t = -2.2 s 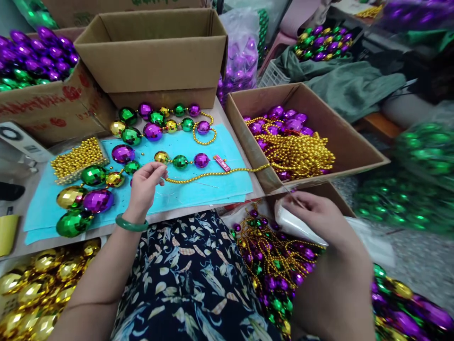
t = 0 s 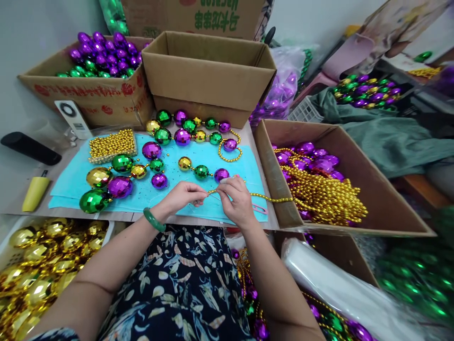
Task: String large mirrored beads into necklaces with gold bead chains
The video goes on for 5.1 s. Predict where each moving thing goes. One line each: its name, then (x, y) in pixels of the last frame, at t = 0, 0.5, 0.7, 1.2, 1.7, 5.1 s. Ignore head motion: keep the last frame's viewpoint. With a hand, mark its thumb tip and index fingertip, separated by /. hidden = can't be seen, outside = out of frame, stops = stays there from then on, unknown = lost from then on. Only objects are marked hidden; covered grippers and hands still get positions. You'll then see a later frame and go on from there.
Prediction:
gold bead chain: (212, 192) (206, 194) (206, 198) (204, 201) (208, 197) (200, 189)
left hand: (208, 196)/(207, 198) (207, 185)/(209, 187) (209, 191)/(210, 196) (210, 196)/(208, 200) (205, 189)/(207, 192) (122, 155)/(119, 158)
right hand: (219, 190)/(215, 192) (214, 194)/(209, 196) (213, 195)/(207, 198) (213, 191)/(210, 197) (209, 190)/(209, 192) (323, 199)/(315, 197)

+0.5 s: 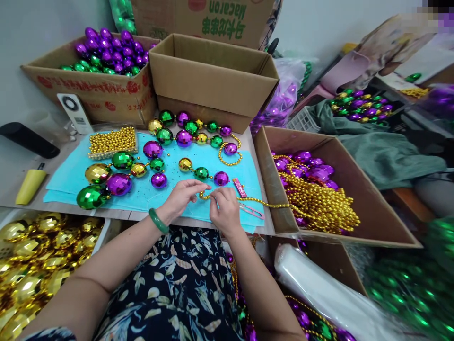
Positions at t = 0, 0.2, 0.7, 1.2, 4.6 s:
left hand: (208, 187)/(209, 189) (209, 193)/(210, 197) (210, 197)/(207, 201) (205, 190)/(207, 193) (126, 152)/(122, 155)
right hand: (214, 196)/(209, 198) (213, 197)/(207, 199) (213, 193)/(210, 198) (209, 192)/(209, 194) (319, 206)/(312, 204)

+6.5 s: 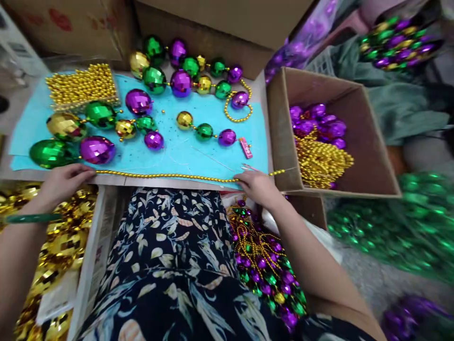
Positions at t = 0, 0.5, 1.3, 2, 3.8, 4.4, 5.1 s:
gold bead chain: (167, 176) (154, 178) (161, 182) (151, 179) (165, 180) (153, 180) (155, 179)
left hand: (95, 173)/(93, 175) (84, 174)/(84, 175) (77, 177)/(81, 179) (81, 176)/(79, 180) (79, 173)/(81, 177) (79, 176)/(78, 179) (83, 177)/(80, 180)
right hand: (237, 181)/(233, 181) (225, 184)/(223, 184) (216, 186)/(214, 184) (225, 185)/(216, 184) (221, 182)/(224, 187) (222, 183)/(223, 188) (227, 186)/(225, 187)

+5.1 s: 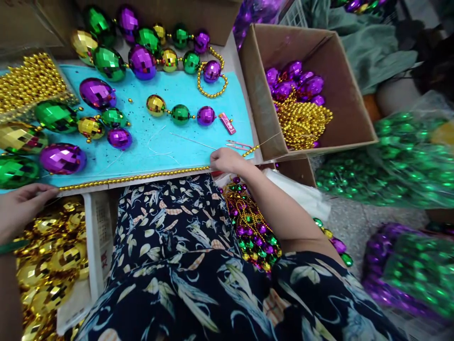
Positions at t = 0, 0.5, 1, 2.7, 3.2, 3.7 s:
gold bead chain: (138, 176) (147, 176) (162, 171) (199, 156) (172, 131) (161, 142)
left hand: (58, 191)/(56, 195) (58, 190)/(55, 193) (54, 192)/(55, 194) (251, 81)/(239, 100) (220, 6)/(206, 36) (237, 55)/(230, 70)

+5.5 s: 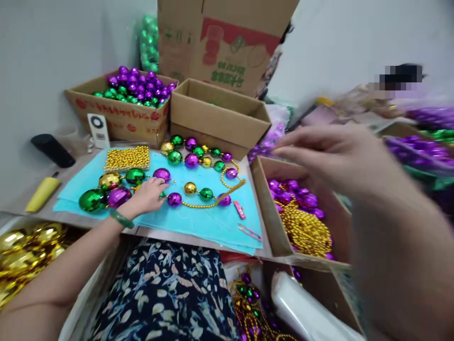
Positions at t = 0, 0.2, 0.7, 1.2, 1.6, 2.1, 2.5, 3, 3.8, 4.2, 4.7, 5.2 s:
pink thread snips: (249, 232) (249, 232) (249, 232) (249, 232) (249, 232) (249, 232) (253, 232) (244, 216) (237, 233) (228, 232) (225, 227) (223, 226)
left hand: (168, 193)/(174, 184) (199, 175)/(205, 170) (217, 198)/(215, 202) (208, 203)/(205, 204) (211, 205)/(209, 204) (216, 210)/(209, 208) (220, 210)/(214, 210) (218, 210)/(213, 211) (227, 213)/(222, 215) (227, 216)/(225, 219) (222, 217)/(221, 221) (221, 217)/(221, 222)

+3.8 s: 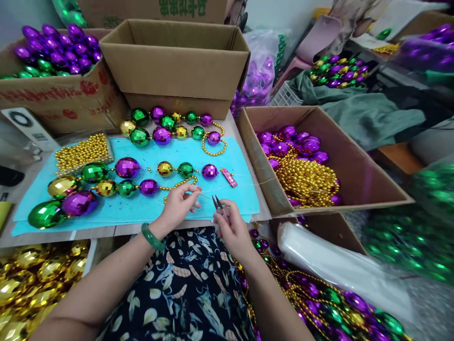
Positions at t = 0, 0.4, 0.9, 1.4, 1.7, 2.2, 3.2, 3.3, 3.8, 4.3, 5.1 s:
pink thread snips: (221, 210) (210, 212) (207, 206) (206, 205) (204, 207) (212, 204) (224, 94) (211, 57) (167, 49) (192, 61) (178, 92)
short strand of three mirrored beads: (185, 170) (185, 170) (185, 170) (185, 170) (185, 170) (185, 170) (173, 158) (162, 148) (154, 136) (161, 150) (157, 168)
long strand of large mirrored beads: (91, 189) (91, 189) (91, 189) (91, 189) (91, 189) (91, 189) (91, 189) (91, 189) (91, 189) (91, 189) (65, 198)
left hand: (202, 191)/(200, 194) (204, 195)/(204, 198) (202, 197)/(203, 201) (200, 197)/(202, 202) (199, 196)/(200, 201) (194, 192)/(197, 196) (173, 137)/(173, 142) (167, 122)/(167, 125) (150, 77)/(153, 81) (172, 117)/(172, 120) (155, 97)/(155, 102)
right hand: (215, 216)/(215, 208) (210, 203)/(202, 211) (207, 201)/(203, 210) (205, 200)/(201, 210) (204, 200)/(201, 210) (207, 200)/(210, 207) (214, 101)/(216, 105) (203, 68)/(203, 74) (155, 72)/(160, 77) (170, 69)/(172, 75) (165, 102)/(169, 107)

